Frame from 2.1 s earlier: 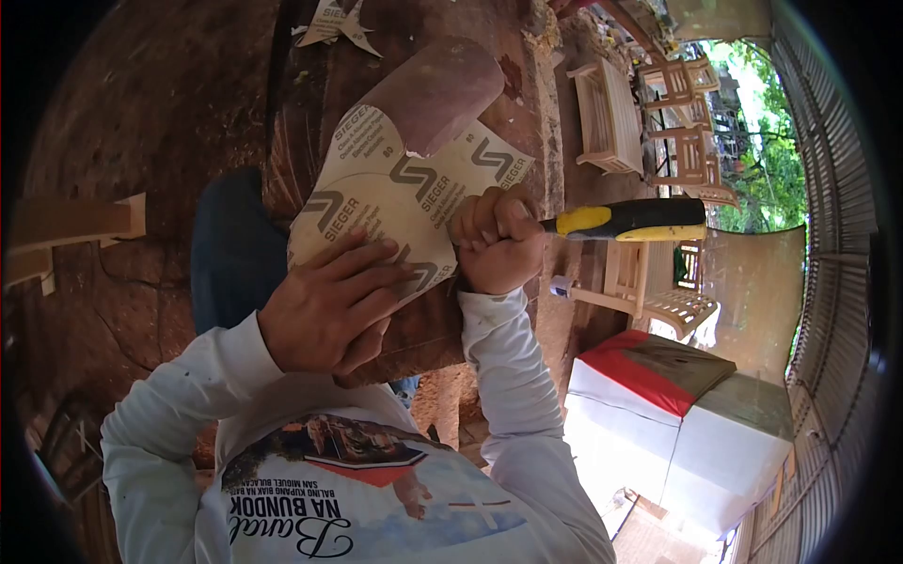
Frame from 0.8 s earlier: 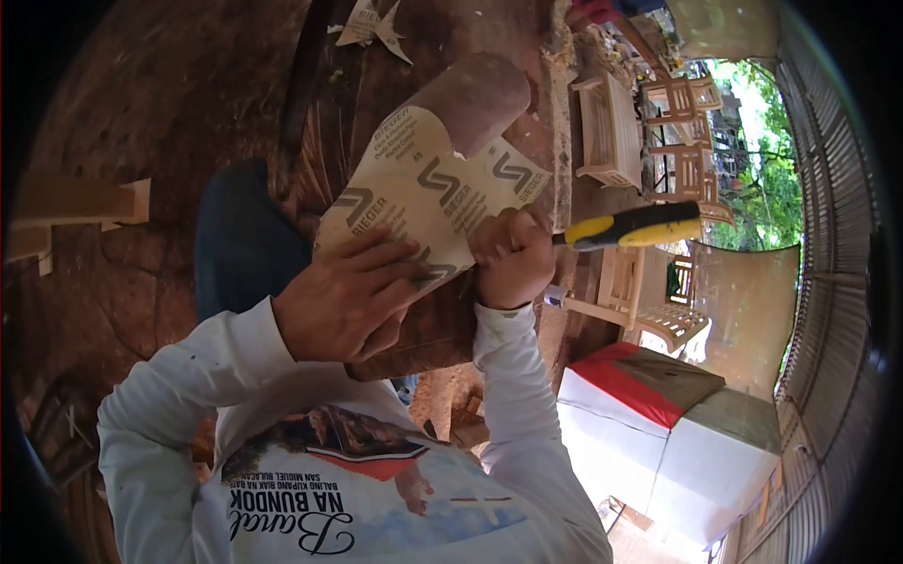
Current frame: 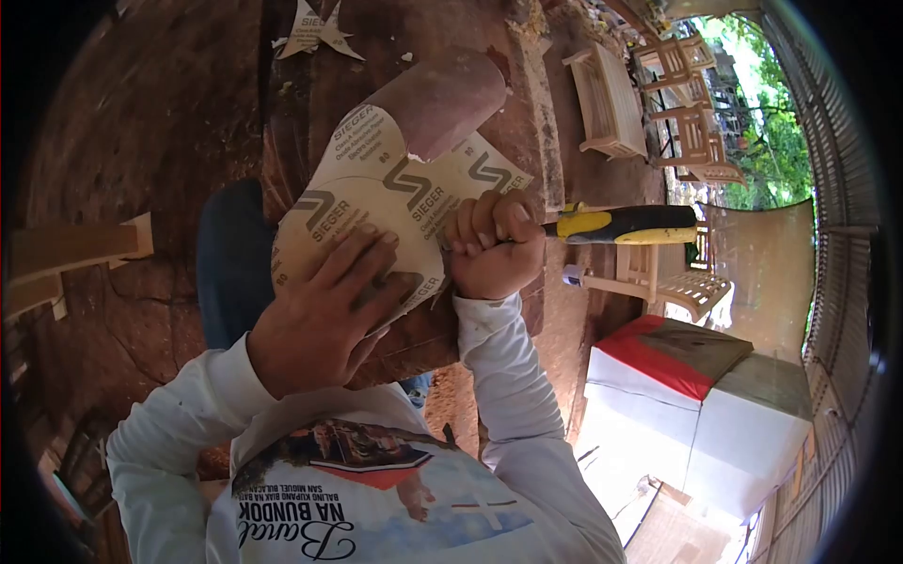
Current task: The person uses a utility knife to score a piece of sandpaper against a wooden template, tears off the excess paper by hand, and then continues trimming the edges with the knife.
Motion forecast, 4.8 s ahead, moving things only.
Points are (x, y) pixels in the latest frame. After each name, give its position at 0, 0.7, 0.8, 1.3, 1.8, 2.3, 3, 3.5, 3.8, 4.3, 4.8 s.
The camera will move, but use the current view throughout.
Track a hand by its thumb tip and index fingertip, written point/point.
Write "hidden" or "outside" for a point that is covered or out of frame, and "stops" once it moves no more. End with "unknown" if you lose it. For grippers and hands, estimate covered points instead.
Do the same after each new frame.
chisel with yellow and black handle: (581, 224) (575, 228) (575, 228) (573, 236) (566, 213) (563, 202) (574, 221) (562, 230) (558, 207) (576, 221) (573, 225)
right hand: (518, 210)/(507, 235) (507, 208)/(498, 231) (499, 206)/(493, 229) (502, 221)/(498, 243) (478, 208)/(483, 226) (479, 204)/(482, 219) (518, 208)/(508, 235) (475, 209)/(475, 234) (471, 201)/(477, 219) (509, 203)/(504, 235) (501, 209)/(493, 232)

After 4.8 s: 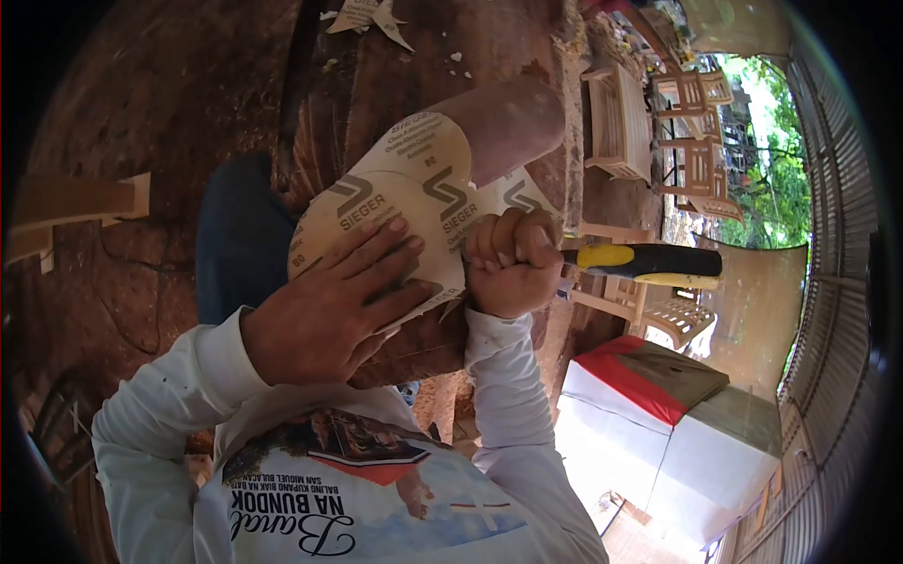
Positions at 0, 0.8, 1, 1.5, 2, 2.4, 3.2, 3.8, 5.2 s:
chisel with yellow and black handle: (602, 257) (590, 235) (610, 253) (601, 249) (592, 253) (589, 235) (597, 254) (598, 257) (598, 248)
right hand: (538, 230)/(524, 250) (510, 218)/(508, 239) (552, 228)/(542, 254) (539, 226)/(525, 248) (510, 223)/(512, 242) (507, 219)/(509, 234) (534, 229)/(519, 248) stops

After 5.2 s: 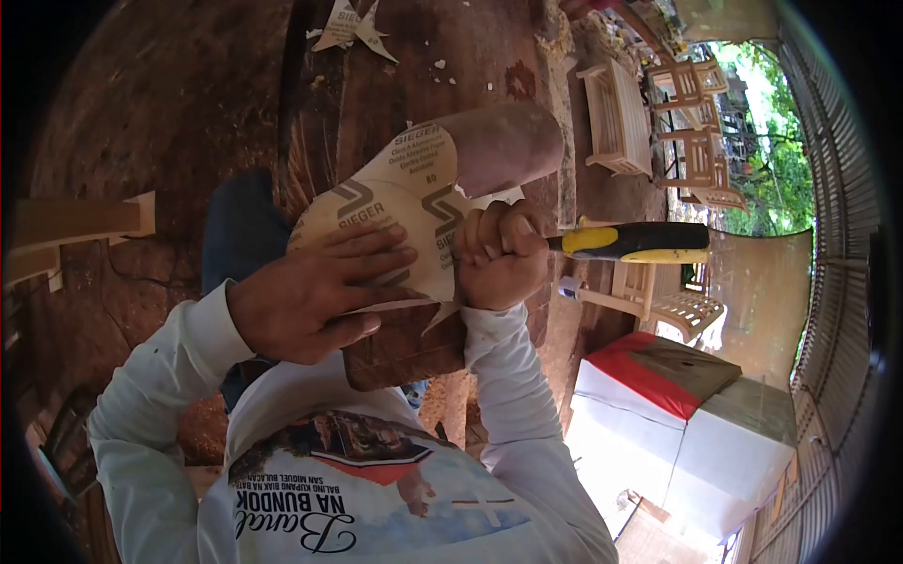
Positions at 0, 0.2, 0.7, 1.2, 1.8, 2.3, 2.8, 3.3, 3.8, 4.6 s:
chisel with yellow and black handle: (586, 241) (585, 243) (583, 243) (577, 235) (579, 201) (582, 254) (580, 252) (574, 241) (566, 210) (608, 251)
right hand: (518, 222)/(511, 245) (519, 220)/(508, 244) (517, 221)/(507, 243) (500, 214)/(498, 233) (491, 217)/(495, 225) (519, 229)/(508, 254) (518, 226)/(505, 249) (496, 216)/(492, 240) (482, 204)/(486, 224) (544, 228)/(531, 254)

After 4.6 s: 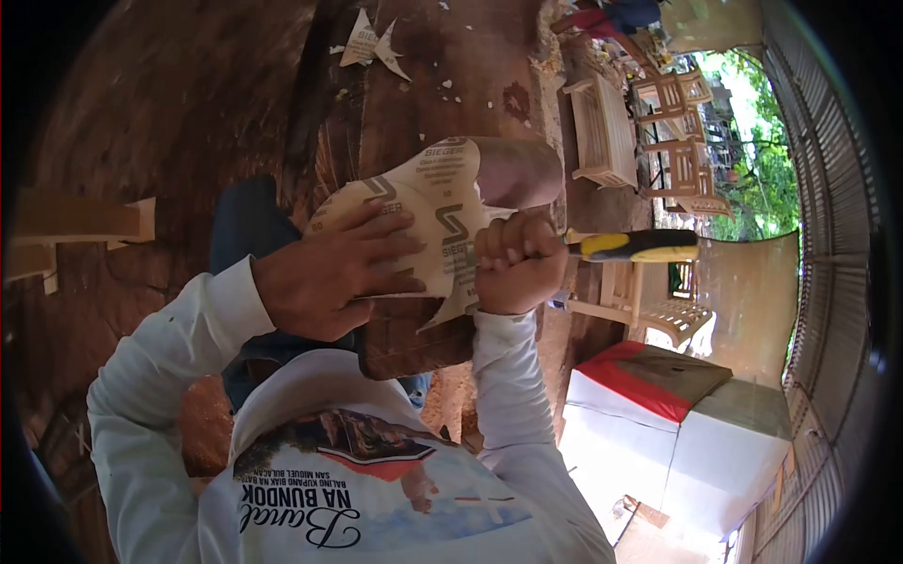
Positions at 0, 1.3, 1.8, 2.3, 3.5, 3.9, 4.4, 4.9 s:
chisel with yellow and black handle: (598, 245) (625, 238) (594, 164) (579, 225) (573, 251) stops
large curled Sieger sandpaper sheet: (442, 221) (490, 237) (469, 222) (461, 225) (445, 224) stops
left hand: (360, 303)/(422, 290) (440, 301)/(432, 252) (422, 318)/(454, 272) (419, 319)/(442, 269) (410, 298)/(432, 261) (412, 297)/(431, 261) (412, 296)/(430, 261) (408, 303)/(428, 260)
right hand: (542, 227)/(531, 251) (589, 236)/(571, 248) (554, 186)/(513, 200) (540, 208)/(515, 231) (529, 219)/(510, 242) (531, 213)/(517, 248) (521, 215)/(506, 240) (505, 222)/(499, 232)

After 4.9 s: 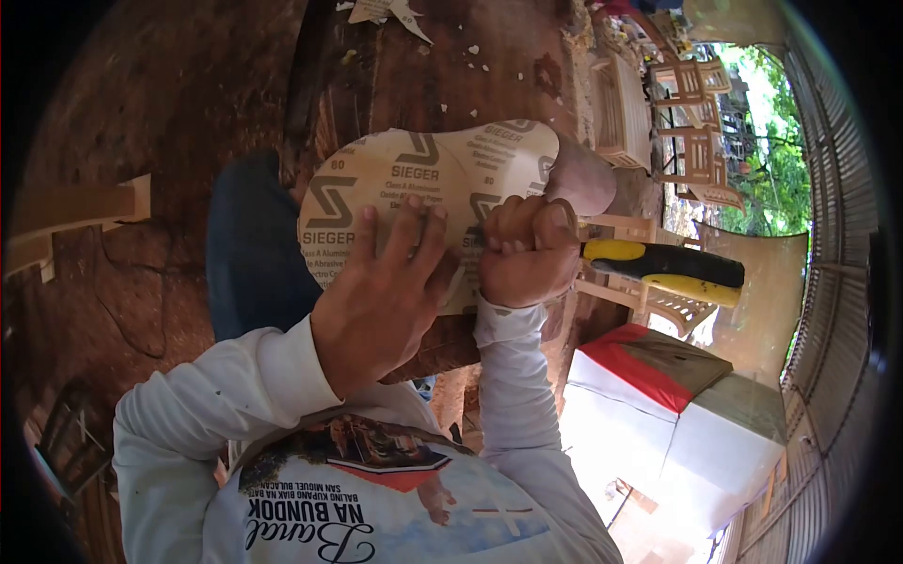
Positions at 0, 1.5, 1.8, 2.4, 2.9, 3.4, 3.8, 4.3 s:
chisel with yellow and black handle: (614, 254) (609, 248) (608, 243) (617, 259) (614, 255) (614, 254) (610, 244) (610, 233)
right hand: (541, 214)/(531, 224) (547, 206)/(538, 231) (525, 206)/(517, 208) (546, 213)/(537, 231) (560, 208)/(548, 242) (560, 208)/(548, 242) (551, 202)/(528, 216) (519, 208)/(521, 213)

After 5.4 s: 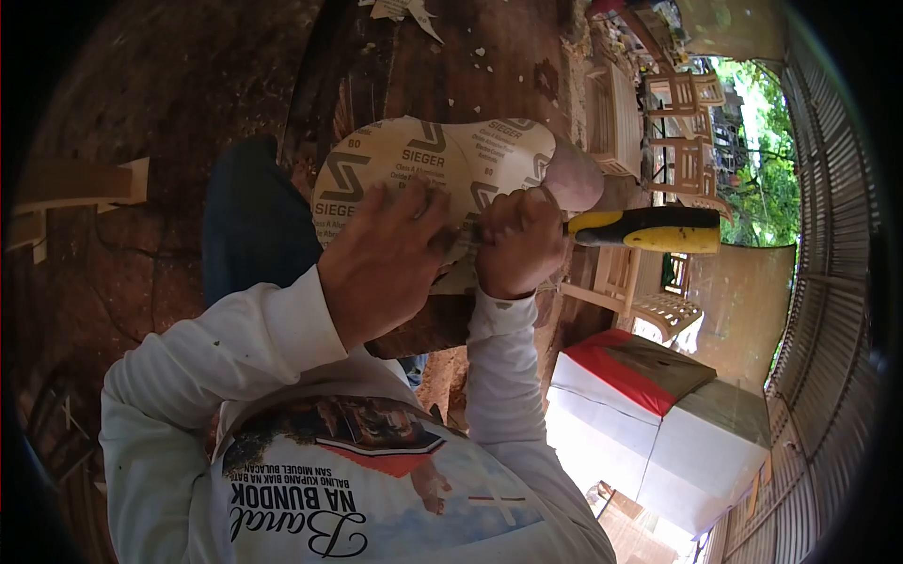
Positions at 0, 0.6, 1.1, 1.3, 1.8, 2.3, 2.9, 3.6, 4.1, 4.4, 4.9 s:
chisel with yellow and black handle: (597, 224) (611, 251) (602, 248) (604, 245) (602, 240) (593, 236) (593, 236) (595, 239) (630, 277) (602, 258) (604, 243)
large curled Sieger sandpaper sheet: (468, 197) (472, 199) (476, 207) (476, 206) (474, 205) (473, 205) (470, 205) (470, 207) (472, 218) (472, 212) (470, 211)
left hand: (426, 266)/(445, 232) (436, 270)/(441, 240) (433, 278)/(451, 246) (431, 277)/(449, 246) (429, 278)/(447, 247) (433, 275)/(446, 244) (435, 270)/(443, 242) (433, 270)/(440, 241) (419, 277)/(441, 252) stops
right hand: (501, 203)/(512, 205) (562, 211)/(549, 243) (557, 206)/(538, 230) (562, 204)/(538, 227) (553, 197)/(539, 222) (524, 194)/(511, 203) (491, 222)/(516, 199) (497, 221)/(516, 211) (586, 233)/(569, 261) (563, 216)/(538, 238) (563, 200)/(535, 234)

